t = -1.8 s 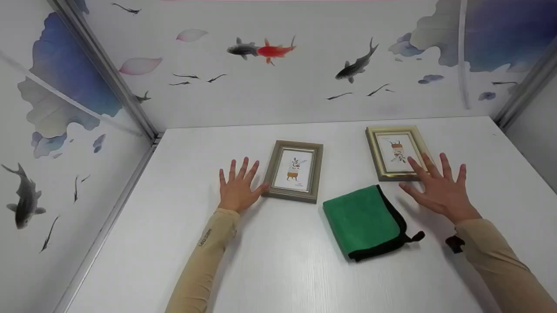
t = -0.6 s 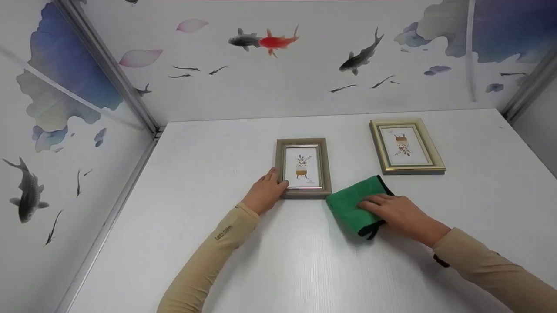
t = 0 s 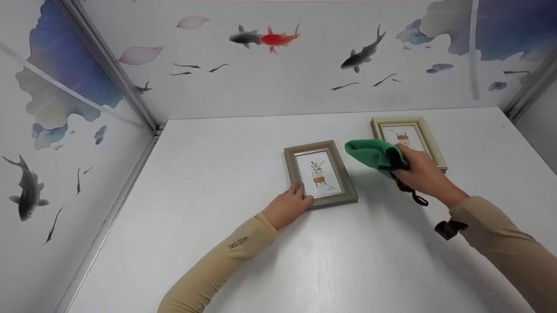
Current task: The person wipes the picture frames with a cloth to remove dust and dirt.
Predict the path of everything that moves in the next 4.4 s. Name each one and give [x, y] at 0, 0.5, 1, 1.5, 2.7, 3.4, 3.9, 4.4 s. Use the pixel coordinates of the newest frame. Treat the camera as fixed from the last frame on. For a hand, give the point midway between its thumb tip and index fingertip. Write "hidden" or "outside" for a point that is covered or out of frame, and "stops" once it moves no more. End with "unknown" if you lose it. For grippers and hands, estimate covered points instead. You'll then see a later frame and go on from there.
gray-brown picture frame: [319, 174] [340, 192] stops
green cloth with black trim: [376, 156] [357, 137] [343, 155] [312, 156] [338, 153] [309, 163] [337, 160] [337, 160]
left hand: [308, 201] [324, 218] stops
right hand: [392, 163] [370, 140] [350, 156] [318, 160] [342, 161] [318, 170] [347, 169] [338, 170]

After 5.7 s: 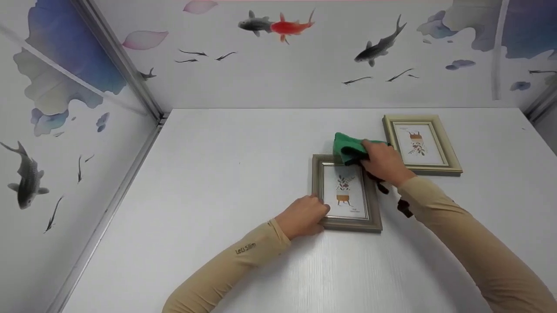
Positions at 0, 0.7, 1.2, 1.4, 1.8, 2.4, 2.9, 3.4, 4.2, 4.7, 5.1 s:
green cloth with black trim: [357, 150] [369, 172] [376, 196] [373, 183] [368, 158] [370, 180] [369, 208] [369, 212] [358, 167] [366, 194] [364, 201]
right hand: [365, 155] [380, 182] [386, 206] [384, 192] [377, 163] [379, 189] [380, 219] [377, 226] [367, 174] [375, 206] [373, 214]

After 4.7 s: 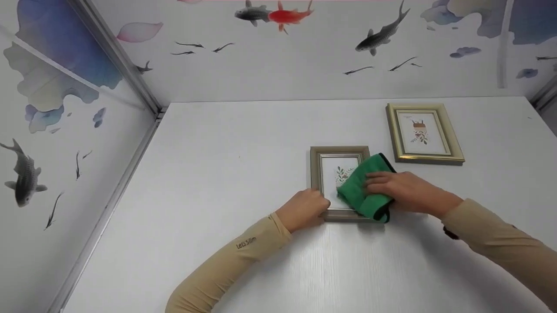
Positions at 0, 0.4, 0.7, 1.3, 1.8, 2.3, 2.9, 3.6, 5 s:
green cloth with black trim: [367, 187] [366, 194] [357, 170] [334, 158] [332, 165] [358, 167] [329, 169] [366, 176] [364, 185]
right hand: [377, 198] [375, 207] [361, 181] [330, 165] [340, 178] [355, 173] [332, 177] [363, 182] [366, 197]

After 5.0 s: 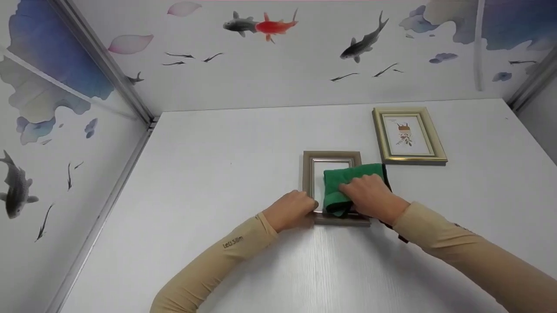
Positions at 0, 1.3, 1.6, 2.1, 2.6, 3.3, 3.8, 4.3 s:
green cloth with black trim: [352, 187] [325, 197] [330, 201] [356, 203] [328, 212] [373, 201] [404, 215] [384, 228]
left hand: [316, 213] [314, 156] [316, 157] [313, 154] stops
right hand: [354, 198] [331, 211] [338, 216] [353, 216] [337, 222] [377, 213] [401, 225] [373, 237]

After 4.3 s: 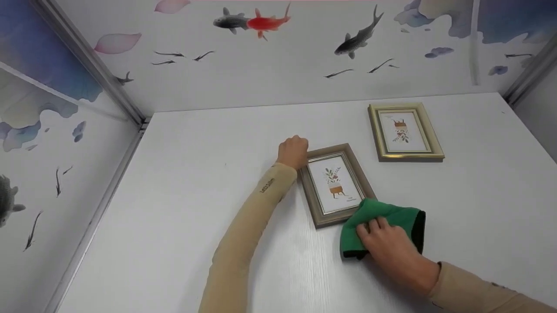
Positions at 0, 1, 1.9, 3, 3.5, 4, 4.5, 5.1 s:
green cloth with black trim: [382, 228] [398, 212] [320, 193] [339, 225] [320, 201] [314, 181] [328, 219] [311, 177]
right hand: [371, 237] [395, 219] [316, 203] [332, 239] [310, 214] [305, 201] [316, 230] [304, 193]

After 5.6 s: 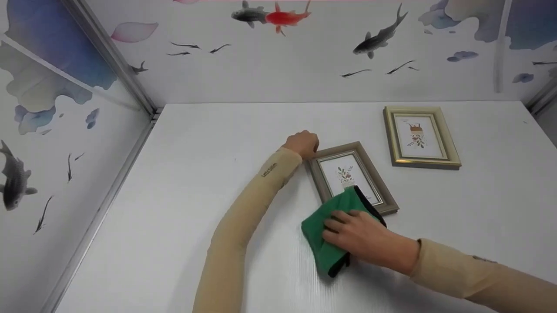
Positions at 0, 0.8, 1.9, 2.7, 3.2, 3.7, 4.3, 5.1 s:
gray-brown picture frame: [352, 184] [349, 183] [357, 194] [357, 193] [357, 192] [358, 192] [357, 191] [314, 142]
green cloth with black trim: [341, 229] [390, 183] [342, 154] [343, 152] [333, 149] [327, 161] [352, 135] [441, 133]
left hand: [319, 153] [346, 220] [340, 221] [342, 221] [343, 221] [344, 222] [342, 215] [315, 170]
right hand: [338, 237] [399, 187] [338, 160] [347, 159] [335, 156] [326, 173] [361, 139] [452, 136]

